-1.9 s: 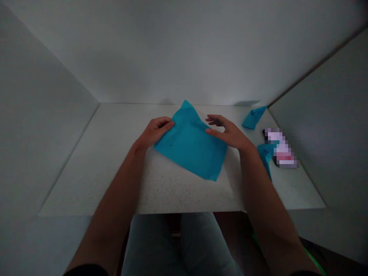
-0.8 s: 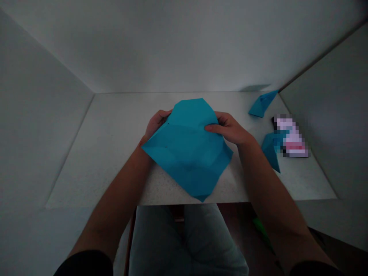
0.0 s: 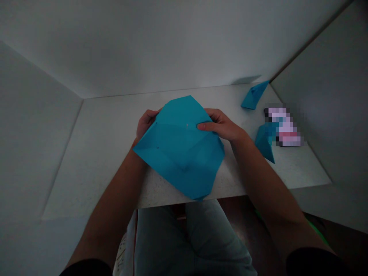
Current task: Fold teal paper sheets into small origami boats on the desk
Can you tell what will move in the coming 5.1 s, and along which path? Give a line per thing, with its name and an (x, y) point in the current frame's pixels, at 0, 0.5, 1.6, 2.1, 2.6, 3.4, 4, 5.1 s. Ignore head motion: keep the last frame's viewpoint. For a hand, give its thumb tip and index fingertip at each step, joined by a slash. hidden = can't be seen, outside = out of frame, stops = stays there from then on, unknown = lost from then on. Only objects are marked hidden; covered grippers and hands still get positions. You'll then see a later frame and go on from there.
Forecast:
teal paper sheet: (182, 146) (177, 136) (107, 155) stops
teal origami paper: (265, 140) (265, 140) (270, 140) (211, 100) (186, 126) (188, 127) (187, 127) (184, 126)
left hand: (160, 107)/(163, 116) (157, 105)/(155, 105) (279, 133)/(255, 125) (199, 101)/(197, 104) (181, 117)/(178, 121) (177, 114)/(175, 119) (183, 117)/(180, 112) (179, 108)/(179, 111)
right hand: (198, 127)/(188, 120) (191, 115)/(203, 124) (198, 109)/(204, 118) (196, 111)/(201, 118) (194, 113)/(197, 116) (196, 118)/(194, 115) (196, 117)/(193, 108) (189, 129)/(185, 117)

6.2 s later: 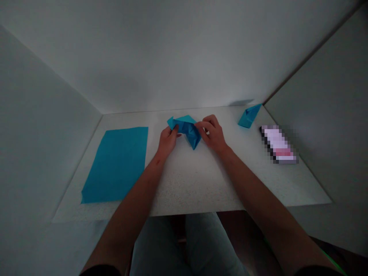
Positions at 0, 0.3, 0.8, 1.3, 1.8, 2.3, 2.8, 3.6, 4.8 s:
teal origami paper: (187, 130) (186, 131) (196, 140) (192, 130) (193, 127) (192, 131) (128, 139) (114, 163) (129, 167)
left hand: (178, 123)/(180, 128) (176, 122)/(177, 127) (192, 136)/(191, 134) (180, 123)/(177, 126) (172, 119)/(169, 123) (163, 118)/(160, 121) (99, 163)/(76, 164) (120, 186)/(109, 173) (105, 138)/(103, 138)
right hand: (199, 128)/(195, 126) (195, 128)/(193, 126) (193, 128)/(194, 129) (213, 117)/(215, 124) (223, 110)/(221, 116) (224, 110)/(225, 114) (220, 110)/(223, 111) (218, 110)/(221, 110) (215, 113)/(217, 113)

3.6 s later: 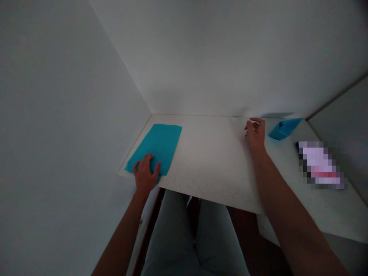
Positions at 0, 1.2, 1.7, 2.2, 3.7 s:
teal origami paper: (158, 147) (162, 155) stops
left hand: (158, 163)/(153, 153) (152, 131)/(151, 130) (154, 131)/(150, 128) (151, 131)/(150, 132) (158, 133)/(157, 131)

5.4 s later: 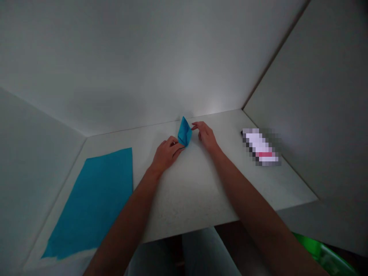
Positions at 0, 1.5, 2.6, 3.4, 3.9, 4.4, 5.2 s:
teal origami paper: (185, 133) (170, 149) (175, 145) (180, 146) (180, 145) (172, 146) (174, 134)
left hand: (183, 148)/(183, 148) (163, 137)/(163, 141) (171, 142)/(175, 132) (159, 134)/(164, 138) (160, 134)/(164, 139) (158, 133)/(162, 138) (144, 133)/(147, 138)
right hand: (197, 123)/(191, 126) (181, 144)/(180, 139) (179, 138)/(182, 134) (205, 118)/(205, 127) (195, 121)/(197, 123) (182, 139)/(178, 136) (201, 121)/(202, 121)

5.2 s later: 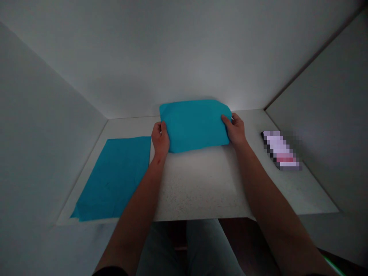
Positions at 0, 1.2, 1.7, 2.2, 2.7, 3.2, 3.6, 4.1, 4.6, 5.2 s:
teal origami paper: (195, 126) (199, 148) (193, 147) (194, 150) (194, 150) (195, 149) (163, 153) (121, 178) (119, 172) (121, 170)
left hand: (164, 121)/(165, 127) (198, 145)/(193, 131) (186, 179)/(191, 162) (202, 173)/(197, 160) (199, 172)/(176, 153) (174, 162)/(164, 153) (127, 162)/(123, 157) (109, 195)/(104, 183) (128, 179)/(112, 168) (113, 179)/(87, 169)
right hand: (222, 116)/(222, 116) (205, 139)/(204, 131) (199, 142)/(202, 129) (199, 142)/(202, 129) (197, 142)/(202, 129) (201, 138)/(204, 127) (204, 136)/(206, 126) (204, 136)/(207, 127) (206, 135)/(208, 128) (224, 177)/(225, 160)

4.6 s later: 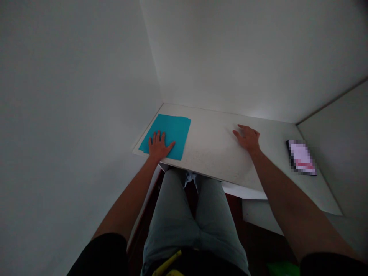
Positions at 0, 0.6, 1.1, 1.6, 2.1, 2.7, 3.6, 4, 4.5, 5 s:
teal origami paper: hidden hidden (178, 145) (197, 140) (170, 137) (166, 138) stops
teal origami paper: (168, 136) (168, 136) (197, 145) (216, 152) (220, 154) (220, 158) (223, 165) (229, 159) (227, 160) (226, 160)
left hand: (173, 142)/(164, 132) (164, 139)/(150, 128) (188, 141)/(183, 130) (194, 135)/(191, 140) (169, 134)/(164, 124) (208, 160)/(205, 146) (207, 151)/(206, 150) (219, 151)/(218, 140) (223, 165)/(221, 150) (225, 170)/(227, 157)
right hand: (236, 129)/(238, 125) (244, 160)/(247, 151) (239, 159)/(242, 149) (233, 164)/(231, 154) (233, 165)/(232, 153) (233, 168)/(234, 152) (246, 159)/(243, 157) (247, 149)/(246, 146) (234, 163)/(237, 151) (237, 163)/(239, 156)

